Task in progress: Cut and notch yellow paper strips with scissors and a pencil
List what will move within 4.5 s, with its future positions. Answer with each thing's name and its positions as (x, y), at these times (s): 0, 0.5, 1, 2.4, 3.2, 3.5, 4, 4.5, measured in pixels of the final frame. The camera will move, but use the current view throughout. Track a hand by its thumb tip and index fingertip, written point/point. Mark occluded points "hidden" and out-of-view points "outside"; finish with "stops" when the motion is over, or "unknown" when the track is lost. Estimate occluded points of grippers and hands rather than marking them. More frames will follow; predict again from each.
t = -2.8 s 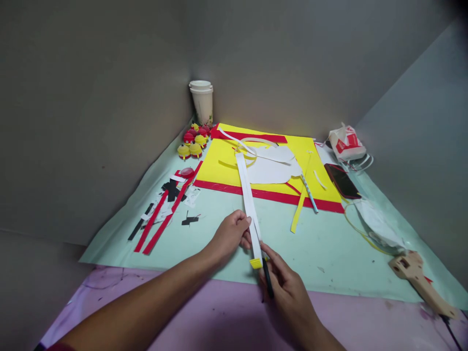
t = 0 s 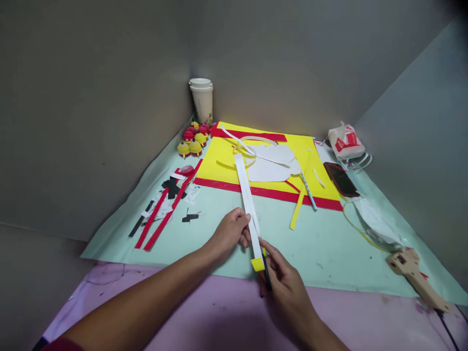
yellow corrugated paper strip with white back: (249, 211) (250, 211) (249, 214) (250, 221) (251, 228) (251, 229) (251, 230) (253, 232)

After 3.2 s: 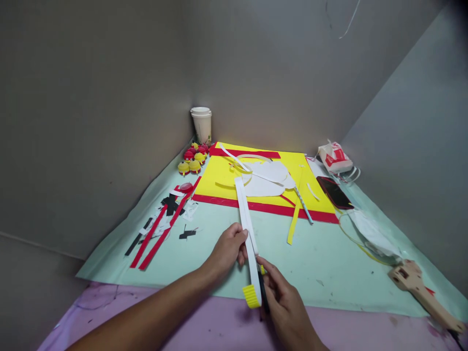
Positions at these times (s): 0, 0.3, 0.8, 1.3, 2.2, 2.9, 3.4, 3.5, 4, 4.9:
yellow corrugated paper strip with white back: (249, 243) (249, 244) (249, 245) (251, 248) (252, 252) (251, 253) (252, 255) (252, 255) (252, 258) (254, 262)

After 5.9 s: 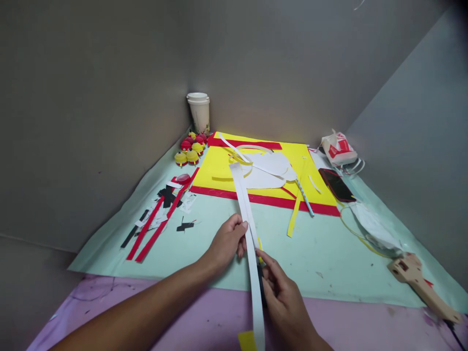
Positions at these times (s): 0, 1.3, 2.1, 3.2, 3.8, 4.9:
yellow corrugated paper strip with white back: (252, 261) (253, 265) (254, 269) (253, 272) (251, 274) (253, 278)

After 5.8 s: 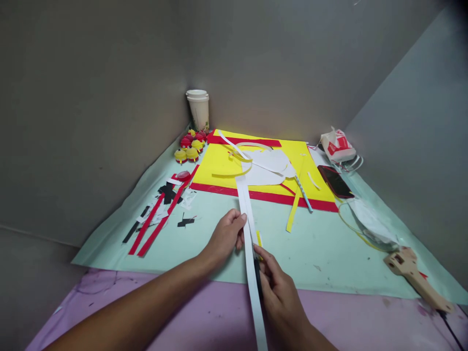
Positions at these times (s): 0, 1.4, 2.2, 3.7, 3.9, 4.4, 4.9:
yellow corrugated paper strip with white back: (252, 274) (254, 280) (256, 283) (257, 288) (256, 288) (258, 291) (256, 292)

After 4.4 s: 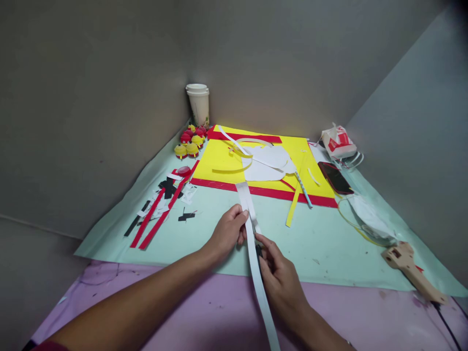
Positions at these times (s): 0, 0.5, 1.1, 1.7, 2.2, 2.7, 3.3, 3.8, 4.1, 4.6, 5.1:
yellow corrugated paper strip with white back: (258, 283) (255, 284) (257, 285) (258, 287) (260, 287) (260, 289) (260, 290) (260, 293) stops

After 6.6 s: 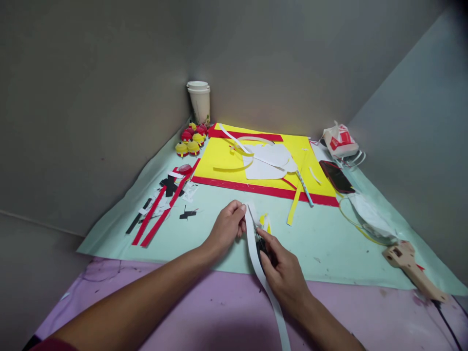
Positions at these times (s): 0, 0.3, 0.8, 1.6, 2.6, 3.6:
yellow corrugated paper strip with white back: (270, 293) (270, 293) (271, 294) (267, 265) (257, 209) (269, 216)
black-handled scissors: (260, 240) (259, 240) (260, 239) (271, 228) (266, 217) (280, 206)
thin yellow and white paper offcut: (267, 223) (268, 224) (272, 226) (265, 204) stops
left hand: (248, 205)/(244, 218) (248, 205)/(244, 218) (250, 207)/(247, 219) (242, 190)/(238, 187) (214, 139)/(213, 141) (277, 250)/(267, 239)
right hand: (262, 254)/(256, 231) (262, 254)/(256, 232) (263, 250)/(256, 230) (270, 228)/(265, 218) (269, 220)/(262, 212) (269, 225)/(280, 197)

